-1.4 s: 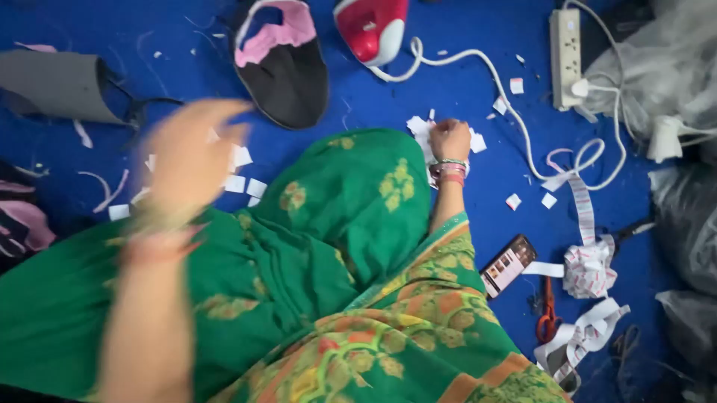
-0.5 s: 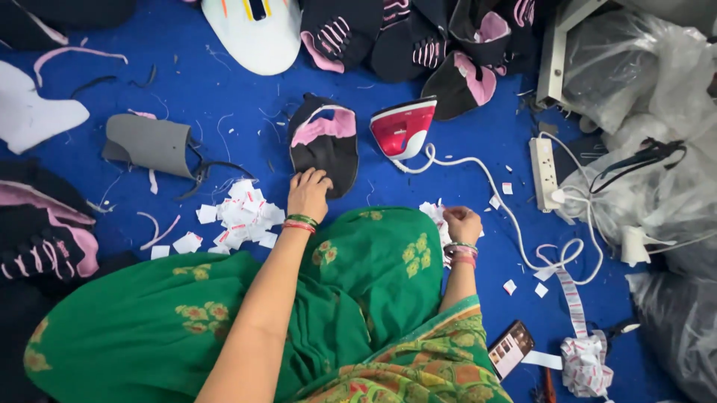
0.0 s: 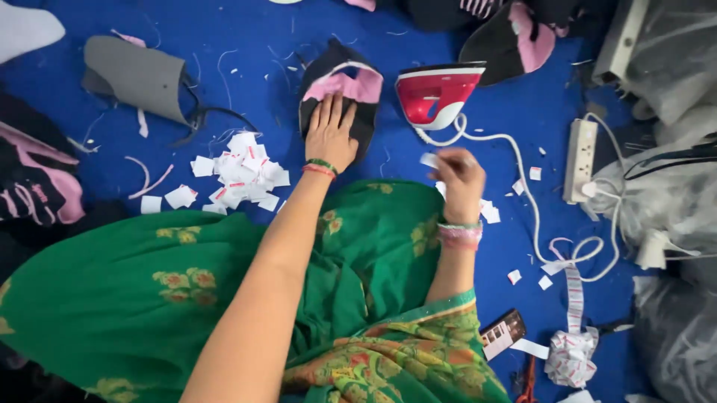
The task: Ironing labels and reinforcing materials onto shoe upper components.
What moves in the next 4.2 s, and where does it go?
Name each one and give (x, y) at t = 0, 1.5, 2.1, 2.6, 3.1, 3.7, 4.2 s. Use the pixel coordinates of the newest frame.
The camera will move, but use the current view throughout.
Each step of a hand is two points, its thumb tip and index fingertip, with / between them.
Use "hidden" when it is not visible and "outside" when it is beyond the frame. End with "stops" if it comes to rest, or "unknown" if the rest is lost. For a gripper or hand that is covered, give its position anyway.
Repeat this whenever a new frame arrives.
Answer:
red and white iron: (437, 95) (437, 95) (437, 95) (437, 95) (437, 95) (437, 95) (415, 123)
black shoe upper with pink lining: (339, 101) (348, 115) (351, 114) (351, 113) (350, 113) (349, 112) (349, 107)
small white label: (429, 161) (356, 101) (348, 100) (349, 98) stops
left hand: (352, 140)/(353, 103) (350, 95)/(349, 93) (344, 131)/(344, 107) (343, 129)/(344, 102) (342, 130)/(342, 104) (339, 122)/(339, 101) (339, 117)/(340, 97)
right hand: (438, 161)/(440, 157) (365, 139)/(353, 106) (360, 138)/(351, 107) (361, 135)/(352, 103) (360, 131)/(353, 101) (430, 152)/(446, 145) (416, 127)/(438, 98)

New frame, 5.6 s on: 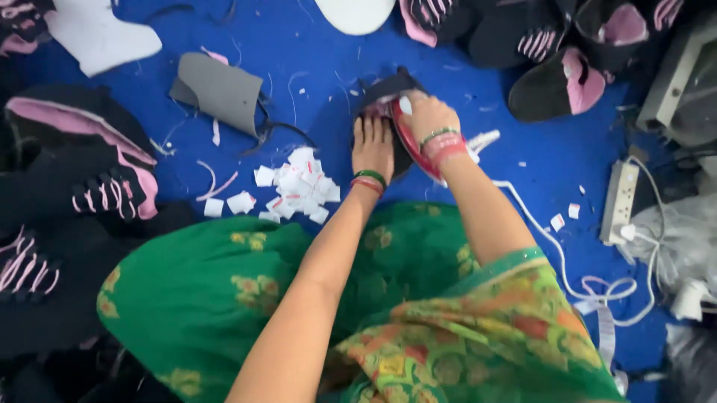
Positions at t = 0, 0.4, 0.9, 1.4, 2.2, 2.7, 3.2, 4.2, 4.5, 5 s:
red and white iron: (419, 134) (434, 132) (426, 133) (433, 136) (460, 158) (516, 89) (527, 120) (514, 129) stops
black shoe upper with pink lining: (387, 121) (388, 114) (396, 117) (398, 118) (388, 125) (405, 115) hidden hidden hidden hidden
black shoe upper with pink lining: (76, 123) (76, 123) (76, 123) (76, 123) (76, 123) (76, 123) (76, 123) (329, 140) (429, 181) (402, 153)
left hand: (386, 143)/(382, 116) (398, 164)/(384, 127) (390, 160)/(386, 143) (381, 155)/(382, 141) (384, 138)/(384, 111) (372, 115)/(368, 94) outside (283, 79)/(275, 72) (363, 128)/(356, 104) (305, 151)/(302, 140)
right hand: (402, 116)/(410, 97) (417, 117)/(430, 94) (407, 120)/(415, 97) (416, 130)/(426, 107) (448, 146)/(463, 117) (508, 95)/(522, 97) (504, 125)/(515, 122) (412, 203)/(409, 194) (418, 193)/(445, 147) (406, 176)/(416, 149)

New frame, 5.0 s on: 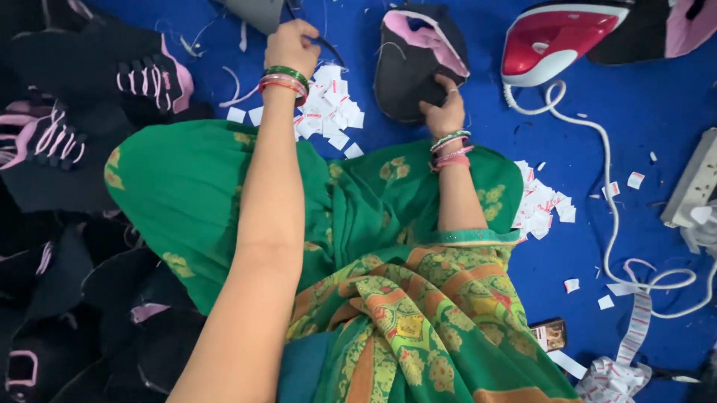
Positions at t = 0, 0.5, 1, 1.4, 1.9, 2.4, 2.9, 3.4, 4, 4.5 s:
red and white iron: (555, 43) (555, 43) (555, 43) (555, 43) (555, 43) (555, 43) (555, 43) (555, 43) (492, 102) (457, 71)
black shoe upper with pink lining: (418, 62) (420, 65) (423, 68) (437, 66) (434, 56) (431, 52) (424, 56) (421, 51) (414, 53) (412, 45)
small white label: hidden hidden (387, 71) (431, 53) (431, 51) (429, 51) (424, 51) (425, 52) (424, 55) hidden
left hand: (315, 47)/(314, 33) (336, 94)/(333, 86) (380, 59)/(389, 56) (431, 38)/(436, 37) (429, 39)/(434, 38) (412, 73)/(425, 52) (410, 81)/(422, 57) (406, 81)/(422, 52) stops
right hand: (421, 106)/(438, 77) (431, 99)/(437, 87) (410, 102)/(415, 89) (416, 111)/(419, 84) (415, 108)/(436, 56) (414, 105)/(430, 60) (427, 92)/(432, 53) (508, 95)/(535, 95) (476, 104)/(504, 82) (433, 64)/(458, 46)

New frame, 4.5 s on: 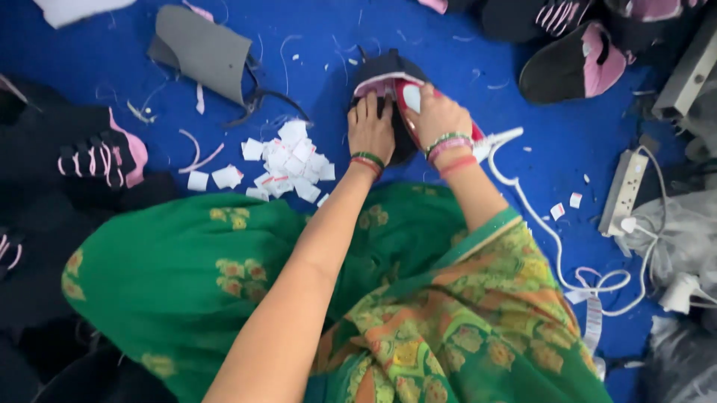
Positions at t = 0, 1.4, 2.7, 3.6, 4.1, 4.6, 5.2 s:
red and white iron: (431, 115) (432, 130) (418, 122) (492, 119) (505, 117) (516, 152) (516, 152)
black shoe upper with pink lining: (76, 149) (76, 149) (76, 149) (76, 149) (81, 209) (250, 178) (402, 149)
left hand: (387, 123)/(388, 97) (377, 140)/(374, 98) (374, 143)/(375, 99) (309, 95)/(302, 68) (107, 206)/(38, 167) unknown
right hand: (406, 110)/(427, 91) (411, 123)/(429, 101) (404, 100)/(424, 82) (493, 134)/(505, 123) (492, 136)/(501, 128) (433, 202)/(429, 179) (418, 171)/(422, 155)

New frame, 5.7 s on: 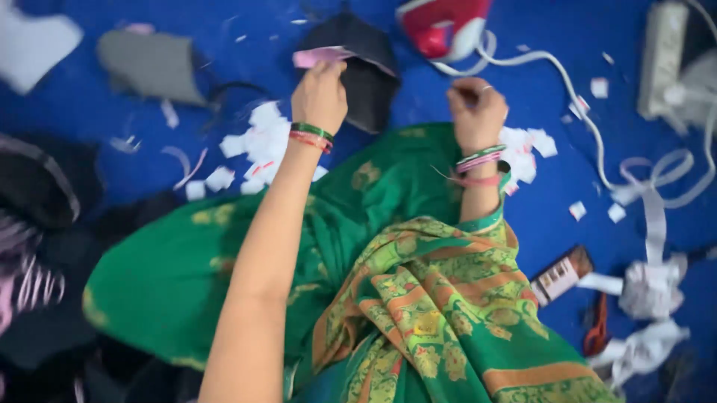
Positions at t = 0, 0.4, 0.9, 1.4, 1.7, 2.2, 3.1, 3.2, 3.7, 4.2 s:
black shoe upper with pink lining: (350, 69) (360, 61) (357, 82) (363, 72) (359, 75) (355, 74) (357, 75) (359, 75) (362, 62) (354, 69)
small white label: hidden (501, 131) (511, 117) (366, 115) (355, 85) (359, 55) (361, 59) (360, 60) (372, 53) (357, 54)
left hand: (338, 78)/(341, 66) (380, 100)/(363, 57) (361, 101)/(344, 57) (368, 98)/(368, 91) (351, 73)/(352, 66) (353, 43)/(354, 38) (349, 54)/(351, 50) (352, 63)/(351, 50) (348, 86)/(356, 44) (345, 96)/(351, 59)
right hand: (452, 96)/(461, 84) (497, 132)/(507, 128) (521, 115)/(520, 113) (374, 103)/(375, 92) (372, 89)/(370, 67) (358, 93)/(364, 72) (361, 86)/(367, 62) (360, 86)/(367, 63) (379, 86)/(375, 51) (367, 88)/(361, 58)

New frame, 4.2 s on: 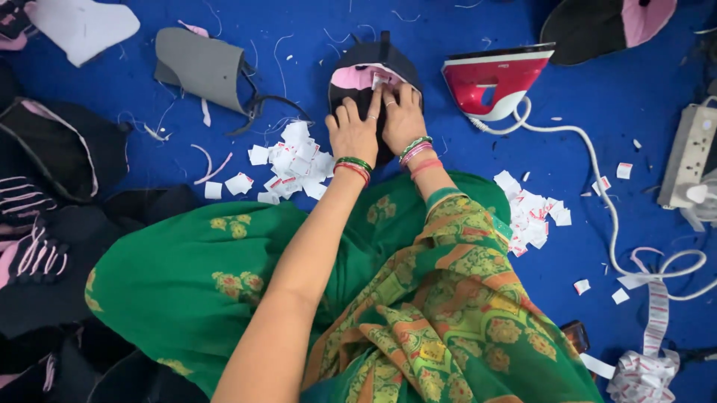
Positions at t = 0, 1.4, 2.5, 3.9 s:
red and white iron: (494, 82) (494, 82) (431, 120) (385, 91)
black shoe upper with pink lining: (375, 95) (374, 96) (367, 95) (362, 82)
left hand: (364, 120)/(374, 86) (370, 117)/(371, 84) (369, 117)/(368, 82) (386, 138)/(369, 102)
right hand: (387, 114)/(384, 85) (389, 112)/(382, 82) (410, 119)/(416, 85) (375, 79)/(385, 51)

